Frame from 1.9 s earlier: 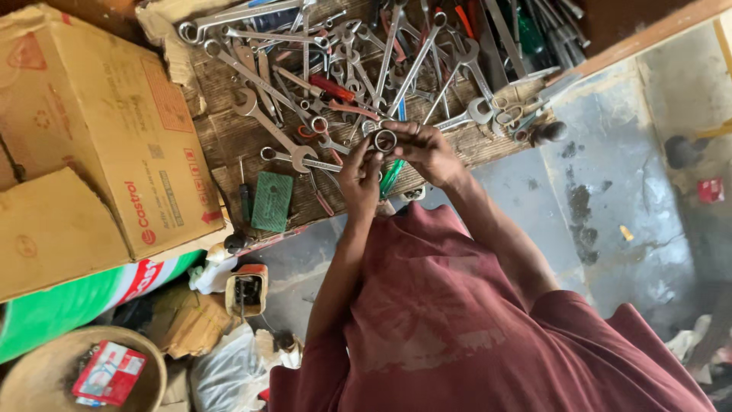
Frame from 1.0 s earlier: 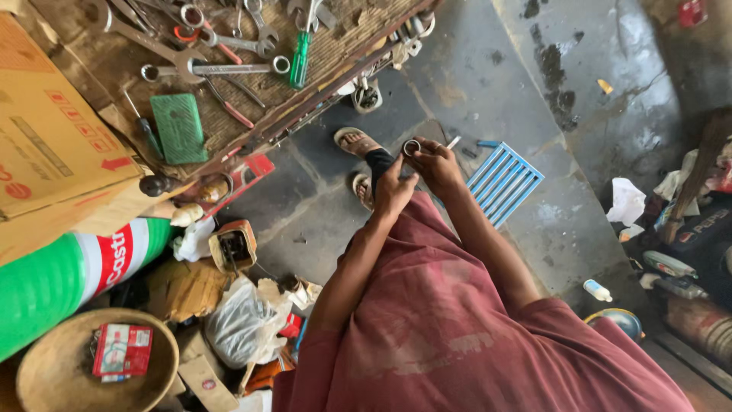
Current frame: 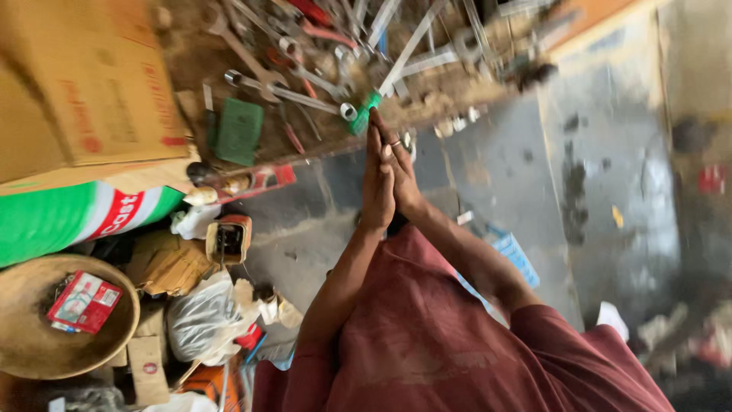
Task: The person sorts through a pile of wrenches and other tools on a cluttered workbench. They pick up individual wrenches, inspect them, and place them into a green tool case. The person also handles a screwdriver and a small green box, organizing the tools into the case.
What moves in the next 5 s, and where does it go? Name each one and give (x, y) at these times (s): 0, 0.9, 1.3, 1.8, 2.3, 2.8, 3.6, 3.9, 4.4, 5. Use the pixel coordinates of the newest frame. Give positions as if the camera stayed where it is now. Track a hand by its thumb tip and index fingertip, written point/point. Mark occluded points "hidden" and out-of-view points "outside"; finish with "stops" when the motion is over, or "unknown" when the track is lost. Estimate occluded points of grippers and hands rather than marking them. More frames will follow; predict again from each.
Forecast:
green plastic hex key case: (238, 132) (221, 145) (231, 109) (225, 35) (460, 43) outside (334, 20) outside outside outside
left hand: (384, 159)/(376, 126) (266, 117)/(226, 85) (267, 121)/(214, 91) (243, 41)/(199, 7) (359, 81)/(353, 53) (338, 79)/(340, 63) (332, 58)/(351, 20) (315, 36)/(315, 3) (215, 6)/outside (250, 23)/(297, 13)
right hand: (384, 151)/(375, 114) (285, 118)/(267, 77) (271, 97)/(262, 72) (269, 91)/(271, 76) (461, 77)/(471, 59) outside (362, 66)/(371, 41) (327, 51)/(337, 4) outside (232, 70)/(222, 26)

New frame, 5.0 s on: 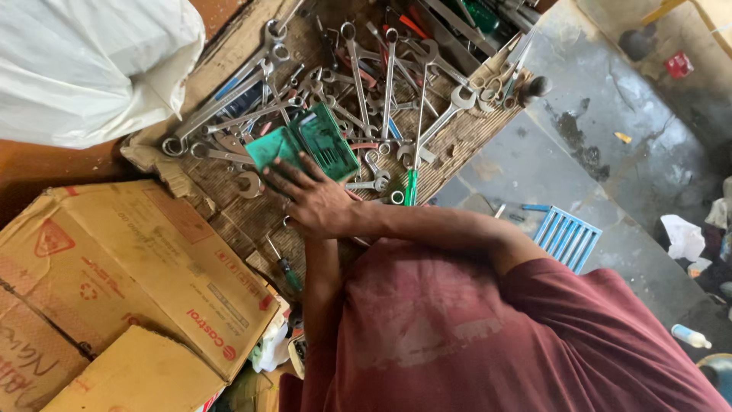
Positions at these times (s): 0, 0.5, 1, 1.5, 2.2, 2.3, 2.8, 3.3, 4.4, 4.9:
green plastic hex key case: (302, 149) (292, 166) (317, 165) (317, 158) (327, 162) (323, 159) (332, 156) (327, 151) (339, 158) (352, 163)
dark steel hex key: hidden hidden hidden (377, 41) hidden hidden hidden (325, 145) (324, 153) (332, 161)
left hand: (283, 174)/(319, 147) (261, 182)/(295, 147) (274, 171)/(302, 141) (278, 169)/(302, 140) (280, 177)/(304, 143) (281, 173)/(303, 143) (287, 169)/(309, 139) (274, 166)/(300, 142) (314, 177)/(316, 132) (337, 169)/(323, 142)
right hand: (287, 219)/(264, 190) (388, 94)/(382, 88) (396, 54)/(422, 48) (379, 71)/(377, 65) (340, 137)/(314, 140) (335, 137)/(311, 134) (340, 122)/(322, 128) (350, 107)/(345, 109) (351, 170)/(344, 159) (355, 134)/(342, 124)

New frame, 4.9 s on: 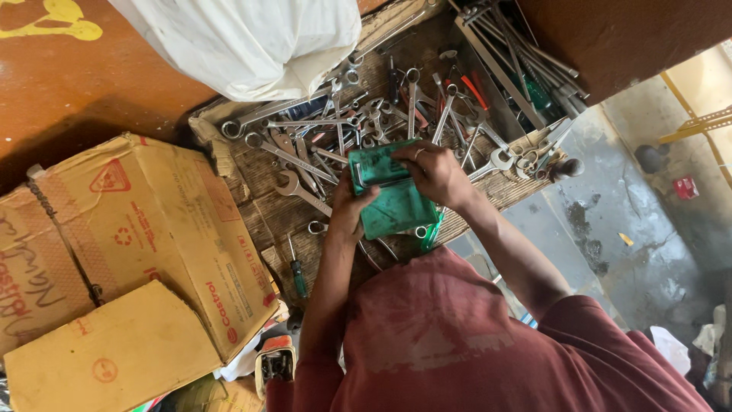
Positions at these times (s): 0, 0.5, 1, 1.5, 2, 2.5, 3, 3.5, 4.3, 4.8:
green plastic hex key case: (392, 189) (391, 199) (388, 202) (383, 197) (382, 201) stops
dark steel hex key: (376, 181) (379, 188) (379, 190) (378, 189) (378, 193) (379, 194) stops
left hand: (376, 190)/(368, 163) (378, 183)/(369, 172) (379, 184)/(371, 171) (367, 176)/(359, 172) (366, 179)/(361, 173) (369, 182)/(360, 176) stops
right hand: (404, 163)/(395, 152) (401, 175)/(395, 171) (400, 183)/(386, 172) (396, 172)/(403, 158) (399, 169)/(405, 162) (398, 170)/(404, 162) (400, 174)/(409, 149) (404, 174)/(406, 162) (406, 176)/(404, 161) (400, 178)/(400, 171)

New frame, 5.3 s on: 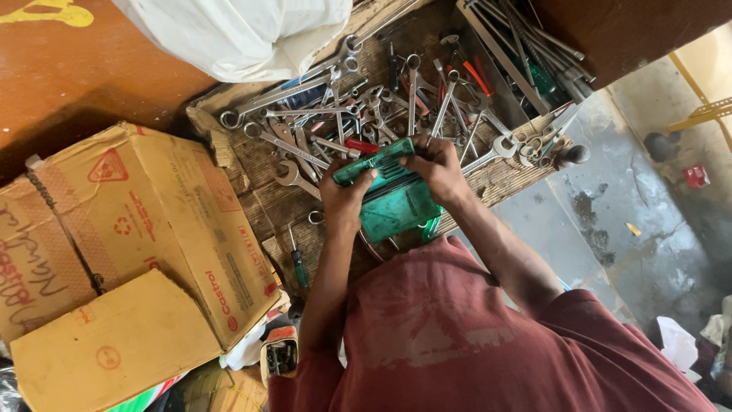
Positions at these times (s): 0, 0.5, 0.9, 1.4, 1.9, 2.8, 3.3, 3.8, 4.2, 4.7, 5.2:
green plastic hex key case: (389, 190) (387, 192) (366, 160) (353, 129) (339, 143) (356, 144) (342, 146) (334, 148) (338, 150) (391, 191) (389, 187)
dark steel hex key: (384, 182) (384, 184) (369, 150) (363, 124) (350, 141) (366, 142) (357, 140) (347, 143) (349, 140) hidden hidden
silver hex key: hidden hidden hidden hidden hidden (444, 67) (389, 111) (391, 116) (379, 127) (380, 153) (384, 163)
left hand: (373, 174)/(362, 165) (372, 176)/(357, 163) (305, 186)/(347, 156) (369, 175)/(373, 162) (341, 164)/(345, 152) (371, 175)/(360, 160) (368, 185)/(363, 174) (368, 191)/(361, 180) (381, 201)/(374, 173) (354, 157)/(358, 138) (360, 166)/(350, 140)
right hand: (403, 162)/(406, 159) (405, 161)/(400, 153) (401, 153)/(403, 150) (387, 149)/(393, 142) (460, 79)/(460, 74) (456, 91)/(459, 94) (416, 139)/(425, 138) (414, 148)/(420, 145) (400, 158)/(402, 157) (408, 150)/(408, 150) (426, 156)/(412, 156)

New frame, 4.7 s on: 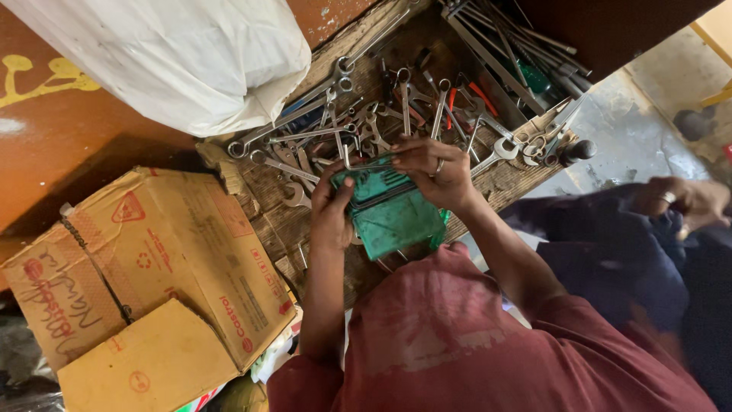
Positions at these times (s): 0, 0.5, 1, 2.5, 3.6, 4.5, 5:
silver hex key: (373, 172) (379, 180) (374, 185) (368, 190) (372, 186) (367, 195) (374, 189)
left hand: (350, 177)/(353, 158) (357, 184)/(346, 160) (360, 187)/(342, 169) (343, 189)/(334, 166) (355, 194)/(337, 170) (350, 200)/(332, 179) (359, 192)/(344, 170)
right hand: (401, 166)/(400, 167) (420, 169)/(405, 171) (404, 179)/(401, 175) (398, 173)/(401, 163) (406, 178)/(406, 168) (401, 180)/(405, 169) (396, 178)/(397, 176)

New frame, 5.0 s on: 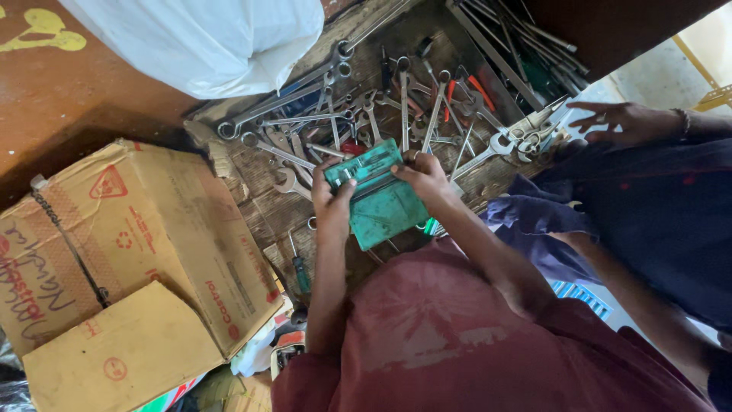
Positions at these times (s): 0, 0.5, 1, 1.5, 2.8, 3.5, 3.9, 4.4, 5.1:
green plastic hex key case: (377, 195) (378, 196) (372, 199) (339, 164) (349, 188) (345, 180) (334, 174) (318, 178) (329, 184)
silver hex key: (368, 179) (374, 179) (368, 182) (352, 150) hidden (358, 166) (349, 158) (337, 163) hidden
small silver hex key: hidden hidden hidden hidden hidden hidden hidden (350, 145) (338, 155)
left hand: (354, 181)/(339, 157) (363, 185)/(352, 166) (353, 191)/(345, 178) (299, 210)/(319, 179) (342, 206)/(330, 193) (345, 201)/(335, 190) (336, 191)/(321, 178) (325, 209)/(307, 195) (347, 214)/(327, 196)
right hand: (392, 168)/(392, 167) (395, 175)/(394, 175) (386, 177)/(384, 177) (369, 171)/(373, 152) (383, 81)/(389, 73) (366, 90)/(369, 68) (376, 59)/(373, 44) (359, 148)/(344, 125) (350, 163)/(340, 155)

